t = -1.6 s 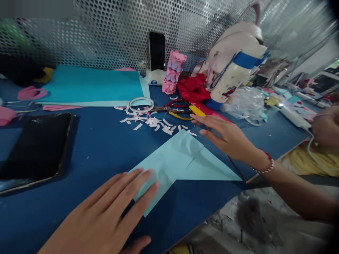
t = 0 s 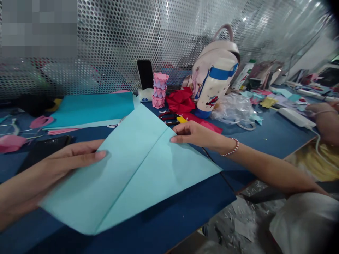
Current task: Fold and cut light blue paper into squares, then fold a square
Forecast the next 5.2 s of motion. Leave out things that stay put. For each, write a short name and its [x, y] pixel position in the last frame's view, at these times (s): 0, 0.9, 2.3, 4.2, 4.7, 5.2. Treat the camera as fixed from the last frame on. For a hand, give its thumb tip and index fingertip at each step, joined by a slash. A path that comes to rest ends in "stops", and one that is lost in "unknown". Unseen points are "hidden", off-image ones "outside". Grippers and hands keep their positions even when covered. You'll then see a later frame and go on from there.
light blue paper sheet: [138, 169] [106, 203] [148, 203] [147, 193] [160, 194] [158, 186]
left hand: [108, 152]/[117, 146] [104, 146]/[113, 141] [122, 157]/[126, 145] [127, 154]/[125, 162] unknown
right hand: [168, 146]/[175, 144] [150, 161]/[146, 153] [127, 151]/[143, 147] [117, 154]/[134, 156] [145, 149]/[152, 152] [146, 150]/[156, 155]

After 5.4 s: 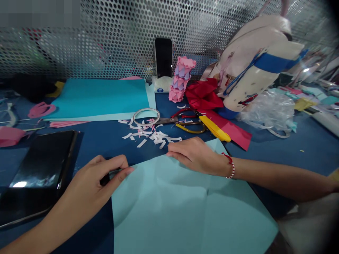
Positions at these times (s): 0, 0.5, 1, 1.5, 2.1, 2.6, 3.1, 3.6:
light blue paper sheet: [183, 201] [183, 201] [182, 201] [182, 200] [178, 199] [177, 197] stops
left hand: [132, 168]/[124, 181] [133, 166]/[125, 181] [132, 167]/[123, 184] [134, 167]/[121, 175] [124, 168]/[122, 160] [123, 167]/[120, 162] [126, 168]/[121, 165] [124, 169]/[118, 164]
right hand: [166, 152]/[177, 160] [166, 153]/[177, 160] [166, 151]/[178, 159] [167, 147]/[174, 150] stops

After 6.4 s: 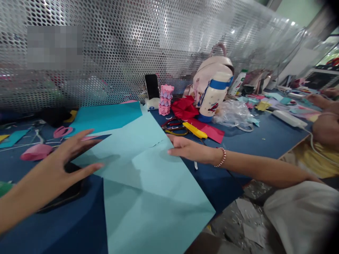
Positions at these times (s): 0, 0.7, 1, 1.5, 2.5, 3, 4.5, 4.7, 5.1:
light blue paper sheet: [147, 180] [156, 192] [148, 188] [148, 191] [139, 195] hidden [142, 196] stops
yellow utility knife: [193, 129] [191, 127] [191, 117] [183, 153] [184, 166] [185, 187] [183, 154] [181, 153] [183, 151]
left hand: [106, 159]/[101, 133] [129, 152]/[133, 153] [118, 143]/[128, 142] [123, 145]/[133, 145] [150, 150]/[160, 147] unknown
right hand: [162, 155]/[153, 146] [192, 132]/[193, 128] [194, 123]/[191, 118] [196, 153]/[183, 147] [192, 171]/[184, 163] [193, 192]/[186, 180] [188, 158]/[181, 151] [187, 157]/[180, 150] [190, 155]/[183, 148]

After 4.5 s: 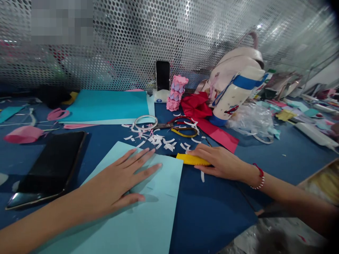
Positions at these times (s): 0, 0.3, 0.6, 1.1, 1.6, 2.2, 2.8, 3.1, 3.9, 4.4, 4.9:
light blue paper sheet: [135, 205] [135, 207] [134, 207] [135, 207] [135, 206] [133, 207] [128, 210] [127, 216] [125, 206] [127, 212] [139, 218]
light blue paper strip: hidden hidden hidden hidden hidden hidden hidden [141, 173] [102, 103] [112, 129] [112, 129]
yellow utility knife: [188, 159] [186, 159] [189, 157] [185, 155] [178, 152] [163, 146] [150, 142] [151, 131] [190, 125] [188, 128] [191, 133]
left hand: [146, 201]/[162, 166] [146, 201]/[161, 167] [146, 198]/[162, 167] [146, 199]/[162, 167] [146, 200]/[162, 170] [146, 200]/[163, 172] [146, 203]/[162, 171] [147, 198]/[162, 172] [106, 112]/[129, 107] [126, 161]/[122, 149] [124, 155]/[118, 155]
right hand: [194, 165]/[186, 155] [192, 164]/[185, 154] [197, 163]/[190, 153] [192, 161]/[184, 151] [184, 156]/[178, 147] [170, 151]/[164, 142] [156, 146]/[152, 138] [157, 137]/[153, 129] [196, 130]/[191, 124] [198, 131]/[190, 126] [182, 138]/[173, 134]

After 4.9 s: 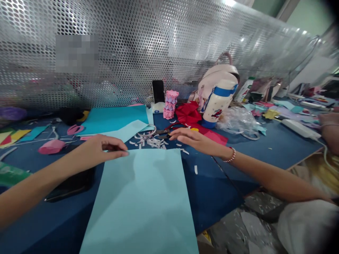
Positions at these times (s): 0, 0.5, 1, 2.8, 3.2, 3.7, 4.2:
light blue paper sheet: [144, 198] [152, 189] [156, 193] [140, 155] [149, 196] [154, 200] [155, 190]
left hand: [131, 154]/[125, 156] [117, 152]/[111, 153] [119, 151]/[118, 153] [125, 165]/[124, 147] [106, 154]/[95, 129] unknown
right hand: [175, 139]/[169, 137] [169, 137]/[175, 139] [156, 143]/[156, 140] [177, 143]/[163, 143] [192, 176]/[180, 183] [177, 175]/[187, 176] [170, 169]/[167, 154]

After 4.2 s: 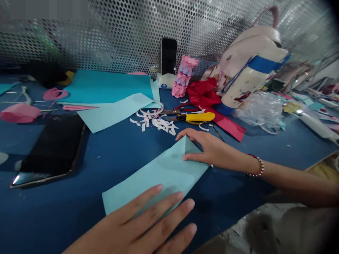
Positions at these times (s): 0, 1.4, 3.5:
light blue paper sheet: [159, 180] [163, 181] [160, 191]
left hand: [154, 243]/[189, 232] [173, 230]/[185, 214] outside/[137, 229]
right hand: [179, 157]/[175, 140] [174, 223]/[152, 184] [175, 221]/[150, 180]

